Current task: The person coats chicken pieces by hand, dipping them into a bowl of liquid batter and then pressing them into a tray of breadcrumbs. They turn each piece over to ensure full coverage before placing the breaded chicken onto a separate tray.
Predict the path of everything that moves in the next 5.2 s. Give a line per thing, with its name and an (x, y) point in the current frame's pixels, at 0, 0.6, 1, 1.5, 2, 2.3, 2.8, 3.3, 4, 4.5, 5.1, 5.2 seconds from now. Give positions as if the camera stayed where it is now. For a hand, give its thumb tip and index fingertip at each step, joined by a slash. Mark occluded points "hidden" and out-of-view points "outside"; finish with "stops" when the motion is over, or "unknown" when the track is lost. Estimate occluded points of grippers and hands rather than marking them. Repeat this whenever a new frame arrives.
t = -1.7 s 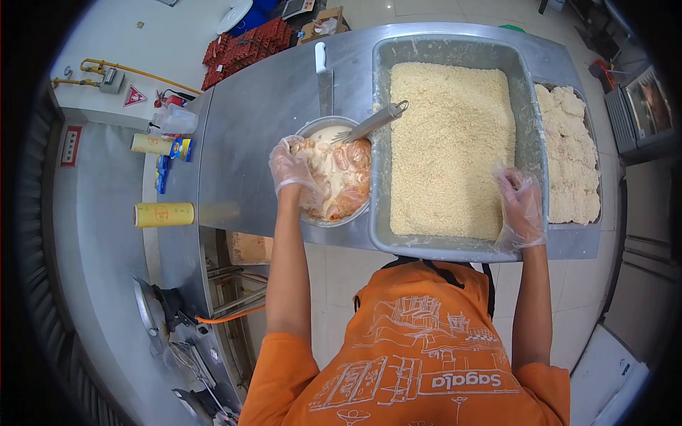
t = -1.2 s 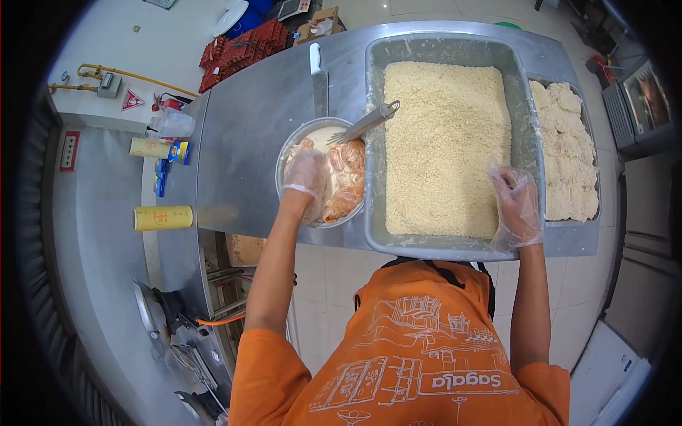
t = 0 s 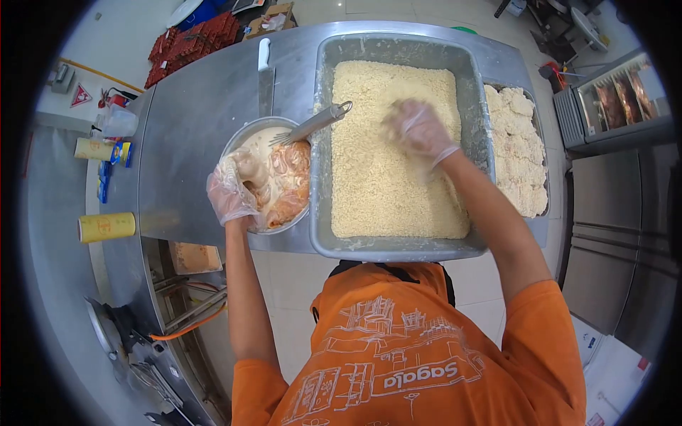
boneless chicken piece: (249, 170) (245, 169) (281, 163) (408, 155) (403, 155) (403, 155) (404, 155) (406, 154) (402, 165) (394, 157) (402, 176) (402, 176)
left hand: (231, 163)/(235, 160) (227, 163)/(230, 156) (254, 161)/(251, 146) (390, 142)/(389, 137) (364, 148)/(377, 141) (280, 192)/(281, 176) (261, 198)/(262, 183) (263, 200)/(261, 188) (263, 197)/(261, 184) (265, 200)/(262, 187) (265, 201)/(262, 188) (262, 195)/(262, 183)
right hand: (383, 130)/(387, 124) (424, 102)/(429, 92) (431, 97)/(429, 90) (457, 98)/(450, 99) (409, 200)/(421, 205) (381, 174)/(366, 188) (384, 137)/(384, 123) (380, 152)/(401, 143) (410, 144)/(420, 133) (365, 150)/(378, 127) (396, 113)/(407, 93) (399, 114)/(409, 96)

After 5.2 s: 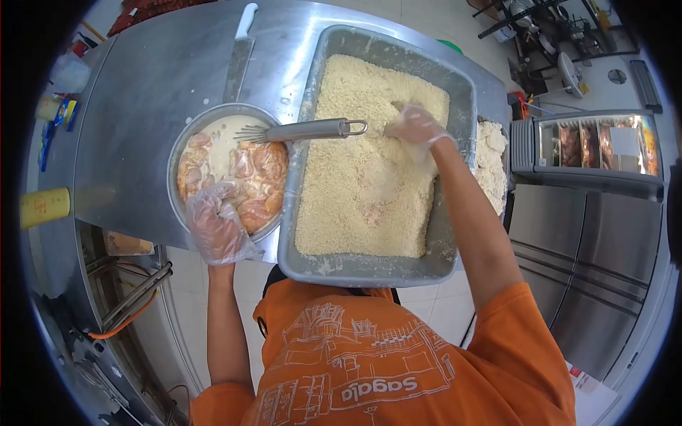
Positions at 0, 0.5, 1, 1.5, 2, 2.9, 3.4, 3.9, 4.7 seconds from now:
boneless chicken piece: (376, 194) (382, 190) (388, 185) (409, 190) (372, 192) (372, 212) (415, 186) (568, 199) (477, 214)
right hand: (384, 128)/(396, 109) (359, 147)/(376, 124) (387, 187)/(393, 174) (423, 183)/(425, 152) (343, 180)/(363, 147) (378, 151)/(387, 146) (418, 196)/(422, 176) (569, 197)/(569, 193) (479, 200)/(476, 202)

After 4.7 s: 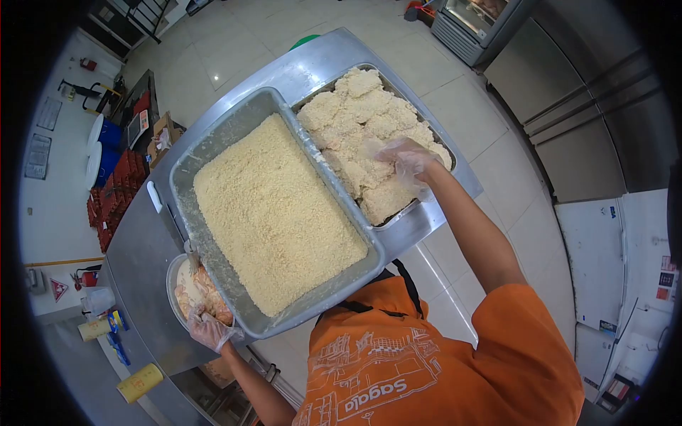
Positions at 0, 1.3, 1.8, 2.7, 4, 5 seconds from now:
boneless chicken piece: hidden hidden hidden (178, 312) (195, 301) (195, 299)
left hand: (204, 316)/(201, 307) (203, 314)/(201, 306) (206, 315)/(201, 304) (172, 310)/(170, 302) (191, 282)/(193, 278) (200, 294)/(195, 288)
right hand: (376, 157)/(381, 158) (344, 187)/(354, 149) (411, 131)/(412, 117) (269, 238)/(271, 227) (261, 246)/(273, 243) (267, 250)/(274, 248)

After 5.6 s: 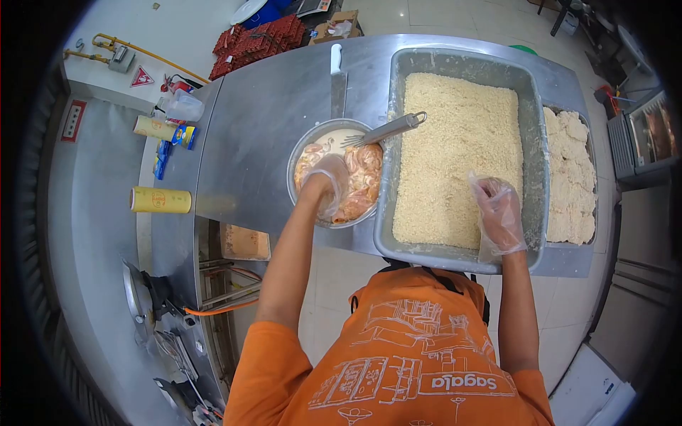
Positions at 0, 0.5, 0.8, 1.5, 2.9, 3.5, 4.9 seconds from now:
boneless chicken piece: (331, 173) (324, 172) (331, 169) (321, 164) (464, 188) (464, 188) (475, 164)
left hand: (340, 177)/(338, 174) (326, 172)/(327, 163) (337, 177)/(338, 170) (333, 173)/(331, 170) (444, 157)/(441, 152) (413, 173)/(415, 157) (333, 205)/(326, 193)
right hand: (477, 188)/(478, 191) (478, 192)/(478, 195) (452, 208)/(450, 203) (415, 202)/(416, 195) (514, 132)/(513, 126) (433, 214)/(436, 221) (445, 160)/(469, 151)

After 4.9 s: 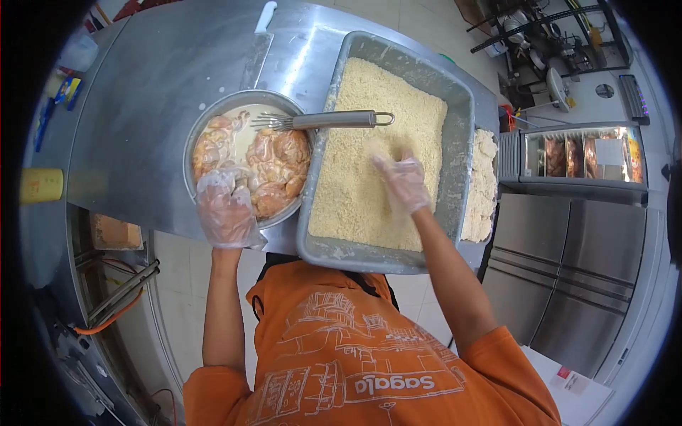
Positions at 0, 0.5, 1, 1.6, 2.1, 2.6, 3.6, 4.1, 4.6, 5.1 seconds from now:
boneless chicken piece: (396, 165) (400, 168) (376, 169) (374, 168) (372, 168) (357, 170) (412, 158) (364, 190) (370, 182) (374, 173)
left hand: (240, 199)/(233, 183) (240, 191)/(228, 179) (242, 195)/(233, 189) (241, 198)/(233, 184) (239, 186)/(234, 174) (245, 184)/(244, 173) (240, 182)/(233, 170) (242, 181)/(237, 170) (238, 188)/(231, 178) (241, 192)/(232, 177)
right hand: (377, 160)/(396, 153) (403, 195)/(403, 175) (337, 187)/(317, 204) (347, 180)/(352, 150) (350, 155)/(354, 133) (343, 151)/(352, 131) (426, 178)/(430, 153) (409, 108)/(402, 111) (352, 164)/(362, 138) (358, 143)/(371, 133)

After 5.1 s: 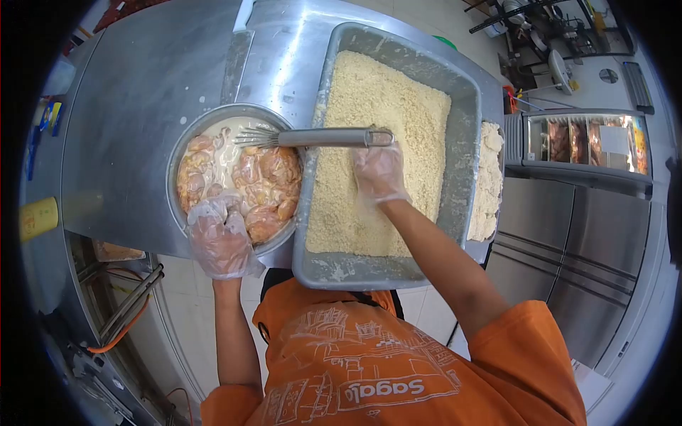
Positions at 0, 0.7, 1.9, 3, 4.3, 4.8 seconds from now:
boneless chicken piece: (373, 176) (394, 183) (367, 194) (386, 168) (414, 167) (484, 166)
right hand: (354, 149)/(368, 135) (407, 195)/(410, 169) (384, 177)/(386, 165) (368, 192)/(345, 200) (409, 171)/(422, 151) (513, 170)/(515, 156)

